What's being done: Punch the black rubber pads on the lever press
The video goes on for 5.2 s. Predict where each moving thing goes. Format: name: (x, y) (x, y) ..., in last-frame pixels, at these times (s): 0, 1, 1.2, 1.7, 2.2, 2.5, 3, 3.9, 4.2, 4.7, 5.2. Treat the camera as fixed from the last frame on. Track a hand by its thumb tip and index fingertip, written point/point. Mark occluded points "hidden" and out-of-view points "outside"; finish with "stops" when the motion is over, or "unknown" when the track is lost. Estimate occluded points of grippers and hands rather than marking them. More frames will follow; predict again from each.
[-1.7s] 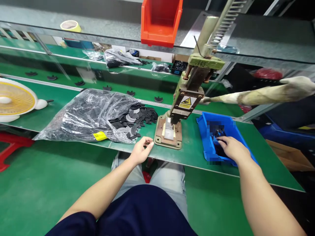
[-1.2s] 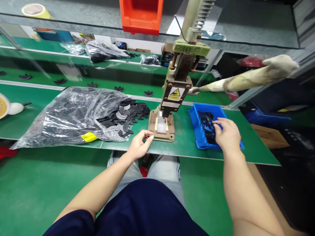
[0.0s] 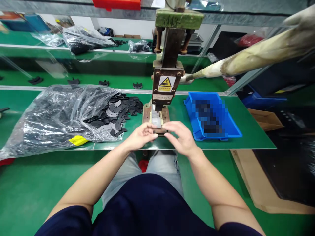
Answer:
tape-wrapped press lever: (249, 58) (194, 111) (192, 109) stops
narrow black curved strip: (159, 128) hidden hidden hidden hidden hidden hidden hidden (155, 115) stops
crescent black rubber pad: hidden hidden hidden (119, 129) (119, 129) (125, 126) (146, 112) (152, 114) hidden hidden hidden
crescent black rubber pad: hidden hidden hidden hidden hidden hidden hidden hidden hidden (124, 120) (145, 112)
left hand: (157, 134)/(154, 130) (154, 116)/(155, 116) (142, 117)/(144, 114) (124, 133)/(120, 129) (120, 134)/(122, 127) (127, 128)/(124, 127) (149, 111)/(145, 113) (157, 115)/(153, 114) (149, 107)/(146, 109) (127, 125)/(122, 120) (148, 111)/(143, 112)
right hand: (169, 134)/(165, 127) (187, 136)/(190, 140) (186, 134)/(188, 138) stops

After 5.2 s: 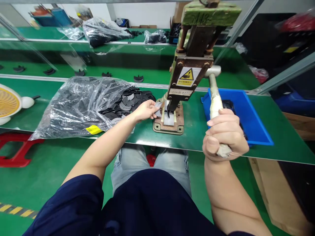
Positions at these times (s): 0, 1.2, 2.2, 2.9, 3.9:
tape-wrapped press lever: (217, 107) (216, 107) outside stops
narrow black curved strip: (168, 112) (168, 112) (162, 121) (166, 129) (165, 128)
crescent black rubber pad: (158, 108) (162, 110) (153, 121) (159, 128) (162, 127)
left hand: (162, 107)/(156, 108) (168, 110)/(160, 109) (159, 119)/(151, 121) (167, 128)/(156, 129) (162, 130)/(153, 133)
right hand: (208, 137)/(211, 140) (213, 137)/(214, 142) (176, 123)/(182, 113) (163, 132)/(163, 129) (164, 135)/(163, 134)

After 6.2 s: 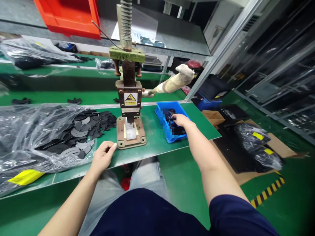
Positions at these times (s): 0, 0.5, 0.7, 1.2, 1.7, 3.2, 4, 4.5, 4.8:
tape-wrapped press lever: (170, 85) (170, 85) (170, 85) (170, 85) (170, 85) (158, 101) (150, 115) stops
narrow black curved strip: hidden hidden (174, 115) (166, 129) (151, 136) hidden hidden hidden hidden
left hand: (115, 145)/(114, 150) (115, 143)/(114, 148) (113, 140)/(112, 146) (112, 107)/(112, 105) (115, 102)/(113, 103) (124, 128)/(128, 127) (80, 132)/(76, 128) (83, 132)/(78, 128) (88, 132)/(89, 127)
right hand: (171, 120)/(173, 117) (171, 121)/(173, 117) (172, 118)/(175, 115) (165, 130)/(166, 127) (151, 139)/(150, 136) (163, 105)/(164, 108) (151, 137)/(156, 140) stops

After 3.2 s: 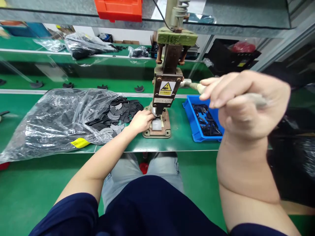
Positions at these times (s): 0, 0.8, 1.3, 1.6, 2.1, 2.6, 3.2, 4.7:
tape-wrapped press lever: (217, 94) (190, 110) (190, 110) (190, 111) (190, 111) (192, 111) (191, 110) (189, 111)
crescent black rubber pad: hidden hidden hidden (117, 114) (141, 116) (152, 115) (152, 116) hidden
left hand: (151, 119)/(155, 119) (115, 117)/(112, 113) (117, 118)/(114, 113) (121, 118)/(121, 114) (140, 116)/(138, 115) (156, 115)/(150, 116) (157, 117)/(153, 117) (149, 115)/(146, 116)
right hand: (233, 99)/(221, 105) (186, 135)/(189, 139) (186, 135)/(189, 140) (186, 135)/(189, 140) (188, 135)/(189, 140) stops

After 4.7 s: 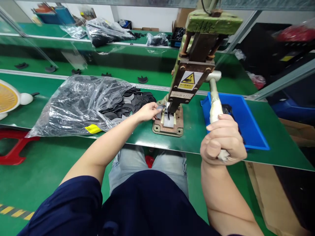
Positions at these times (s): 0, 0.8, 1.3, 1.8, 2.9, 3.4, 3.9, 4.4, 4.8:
tape-wrapped press lever: (216, 111) (215, 110) (222, 107) (312, 53) stops
narrow black curved strip: (168, 113) (168, 113) (168, 114) (158, 128) (160, 138) (164, 137) (157, 98) (155, 79) (155, 79)
crescent black rubber pad: (160, 109) (163, 112) (162, 112) (149, 127) (157, 137) (158, 136) hidden hidden hidden
left hand: (162, 111)/(158, 111) (168, 112)/(160, 111) (166, 111)/(159, 112) (156, 125)/(148, 127) (158, 133)/(150, 133) (162, 133)/(155, 131) (157, 93)/(153, 96) (157, 86)/(156, 93) (155, 119)/(152, 120)
right hand: (213, 142)/(211, 145) (214, 140)/(211, 145) (223, 137)/(224, 134) (174, 126)/(178, 118) (162, 141)/(160, 138) (164, 141)/(162, 137) (191, 136)/(192, 130) (191, 136)/(188, 134) (223, 132)/(227, 123)

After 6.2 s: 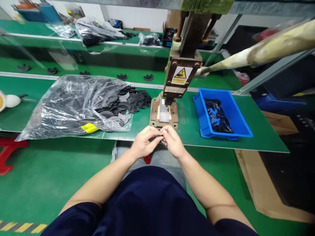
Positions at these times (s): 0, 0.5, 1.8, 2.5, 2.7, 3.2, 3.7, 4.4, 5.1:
tape-wrapped press lever: (256, 55) (256, 55) hidden (206, 101) (206, 100) (206, 99) (208, 100) stops
crescent black rubber pad: hidden hidden hidden hidden hidden (127, 96) (128, 97) (158, 106) (160, 108)
left hand: (162, 139)/(164, 135) (159, 137)/(157, 136) (160, 110)/(164, 109) (157, 110)/(162, 109) (136, 104)/(139, 100) (126, 108)/(128, 103) (127, 106)/(126, 104) (164, 105)/(157, 105) (164, 108)/(160, 106)

